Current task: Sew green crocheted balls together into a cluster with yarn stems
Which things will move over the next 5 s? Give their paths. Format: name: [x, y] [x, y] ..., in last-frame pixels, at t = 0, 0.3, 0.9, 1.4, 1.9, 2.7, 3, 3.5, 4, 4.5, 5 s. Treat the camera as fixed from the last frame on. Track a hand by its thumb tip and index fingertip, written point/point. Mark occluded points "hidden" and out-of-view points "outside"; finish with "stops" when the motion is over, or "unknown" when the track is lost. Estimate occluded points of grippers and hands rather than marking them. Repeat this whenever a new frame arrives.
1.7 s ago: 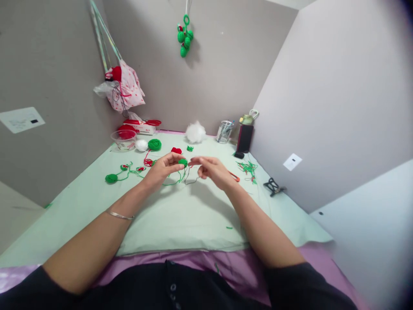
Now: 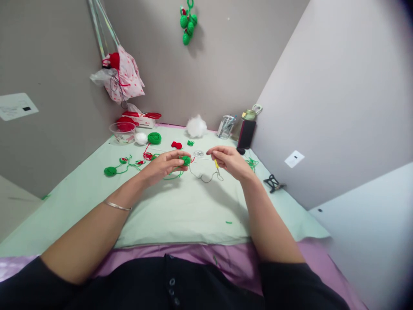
needle with black thread: [209, 154] [202, 157] [190, 163] [203, 154] [195, 159] [190, 164] [189, 163] [189, 163] [191, 161] [254, 142] [191, 162]
left hand: [186, 161]/[190, 156] [181, 153]/[187, 152] [186, 162]/[185, 155] [186, 159]/[186, 153] [186, 156]/[186, 152] [187, 160]/[185, 154] [187, 160]/[184, 155] [187, 162]/[185, 155] [191, 166]/[190, 160] [188, 162]/[186, 159] [187, 160]/[185, 158]
right hand: [211, 152]/[208, 155] [202, 155]/[195, 154] [188, 163]/[187, 170] [203, 151]/[198, 156] [197, 159]/[198, 161] [190, 166]/[190, 168] [189, 166]/[189, 167] [187, 165]/[191, 167] [189, 160]/[193, 161] [254, 131]/[258, 140] [190, 165]/[190, 165]

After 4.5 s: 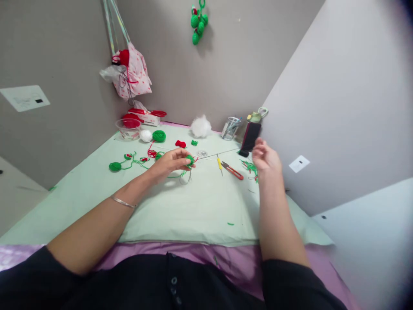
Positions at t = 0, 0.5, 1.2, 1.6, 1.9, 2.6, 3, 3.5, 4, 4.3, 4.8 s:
needle with black thread: [259, 145] [196, 161] [249, 138] [223, 140] [218, 160] [213, 157] [204, 158] [202, 159] [200, 161] [198, 162] [196, 163]
left hand: [193, 161]/[190, 158] [192, 160]/[190, 157] [195, 169]/[193, 168] [191, 161]/[193, 158] [191, 161]/[194, 160] [192, 164]/[194, 158] [193, 165]/[195, 158] [193, 166]/[195, 157] [193, 166]/[193, 157] stops
right hand: [260, 134]/[263, 144] [195, 165]/[194, 165] [251, 133]/[252, 138] [224, 152]/[220, 139] [221, 166]/[214, 158] [215, 161]/[205, 152] [207, 159]/[203, 158] [205, 160]/[201, 163] [203, 162]/[199, 167] [201, 164]/[199, 166] [198, 166]/[197, 165]

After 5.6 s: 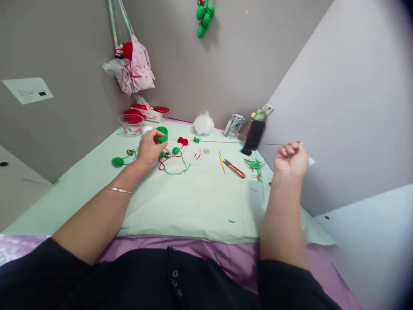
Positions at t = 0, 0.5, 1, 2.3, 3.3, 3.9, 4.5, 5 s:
green crocheted ball: [162, 139] [187, 152] [183, 152] [191, 156] [191, 153] [195, 156] stops
needle with black thread: [299, 144] [217, 148] [196, 158] [196, 176] [206, 180] [194, 204] [213, 176] [214, 175]
left hand: [166, 144]/[164, 138] [193, 157]/[188, 149] [190, 155]/[183, 149] [197, 162]/[190, 153] [194, 159]/[189, 150] [196, 158]/[196, 152] [196, 161]/[197, 154] [196, 161]/[199, 156]
right hand: [300, 133]/[300, 145] [220, 141]/[221, 146] [196, 159]/[199, 162] [199, 176]/[198, 177] [209, 180]/[206, 181] [200, 205]/[196, 205] [217, 178]/[213, 179] [218, 178]/[216, 178]

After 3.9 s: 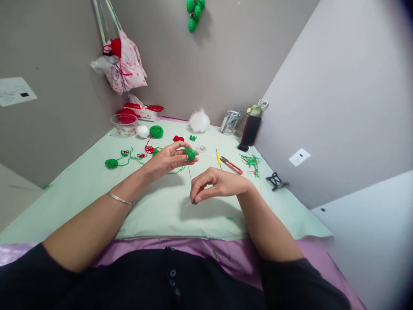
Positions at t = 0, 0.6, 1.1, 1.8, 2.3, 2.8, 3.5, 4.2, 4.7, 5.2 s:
green crocheted ball: [190, 154] [191, 156] [192, 157] [191, 158] [192, 160] [193, 158] [191, 156] [174, 140] [113, 123] [87, 118]
needle with black thread: [190, 203] [208, 174] [209, 173] [197, 157] [197, 157] [200, 151] [204, 147] [217, 141] [267, 138] [271, 152]
left hand: [191, 157]/[191, 150] [191, 160]/[193, 152] [191, 159]/[194, 154] [194, 163]/[191, 156] [195, 165]/[191, 158] [194, 163]/[194, 155] [193, 162]/[191, 153] [178, 144]/[172, 135] [113, 121]/[111, 120] [75, 112]/[84, 117]
right hand: [196, 204]/[193, 204] [213, 176]/[209, 177] [213, 175]/[211, 176] [199, 158]/[196, 163] [199, 160]/[197, 163] [202, 153]/[201, 153] [206, 149]/[205, 151] [217, 140]/[217, 140] [267, 132]/[268, 134] [270, 148]/[272, 150]

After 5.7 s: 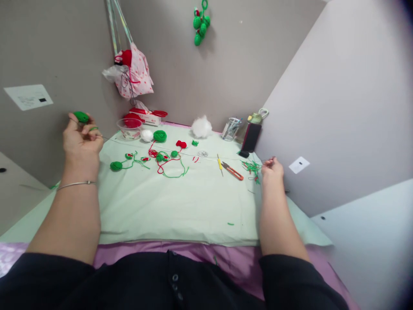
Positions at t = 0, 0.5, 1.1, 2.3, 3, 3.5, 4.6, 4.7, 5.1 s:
green crocheted ball: [81, 117] [183, 161] [181, 161] [170, 142] [181, 147] [184, 150] [190, 155] [190, 155] [192, 158]
needle with black thread: [273, 160] [216, 149] [202, 155] [259, 138] [191, 158] [193, 155] [193, 160] stops
left hand: [70, 110]/[82, 117] [189, 156]/[185, 156] [198, 162]/[198, 162] [176, 143]/[178, 138] [182, 145]/[185, 147] [183, 146]/[184, 149] [189, 151]/[188, 154] [189, 152]/[190, 153] [193, 156]/[192, 153]
right hand: [272, 152]/[274, 158] [216, 148]/[216, 149] [203, 155]/[200, 158] [261, 133]/[260, 138] [193, 164]/[193, 168] [193, 162]/[193, 164] [192, 161]/[192, 163] [193, 161]/[193, 163] [191, 163]/[197, 162]

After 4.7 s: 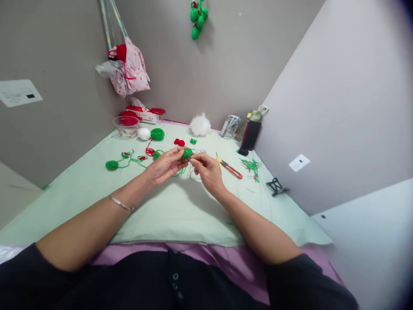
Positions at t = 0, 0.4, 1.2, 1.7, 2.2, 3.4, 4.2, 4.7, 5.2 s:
green crocheted ball: [187, 153] [189, 156] [178, 153] [164, 140] [182, 152] [184, 154] [187, 160] [186, 155] [183, 154]
needle with black thread: [190, 158] [193, 159] [212, 146] [276, 134] [189, 159] [193, 158] [192, 159] [187, 162] [188, 162]
left hand: [186, 150]/[187, 152] [190, 155]/[189, 152] [184, 153]/[178, 149] [167, 139]/[164, 136] [184, 150]/[185, 148] [185, 150]/[188, 152] [193, 161]/[189, 158] [188, 153]/[187, 150] [189, 157]/[187, 150]
right hand: [190, 159]/[190, 162] [189, 161]/[194, 160] [215, 144]/[215, 145] [271, 136]/[276, 132] [189, 161]/[190, 165] [194, 158]/[195, 160] [193, 163]/[193, 166] [185, 164]/[185, 164] [187, 164]/[187, 168]

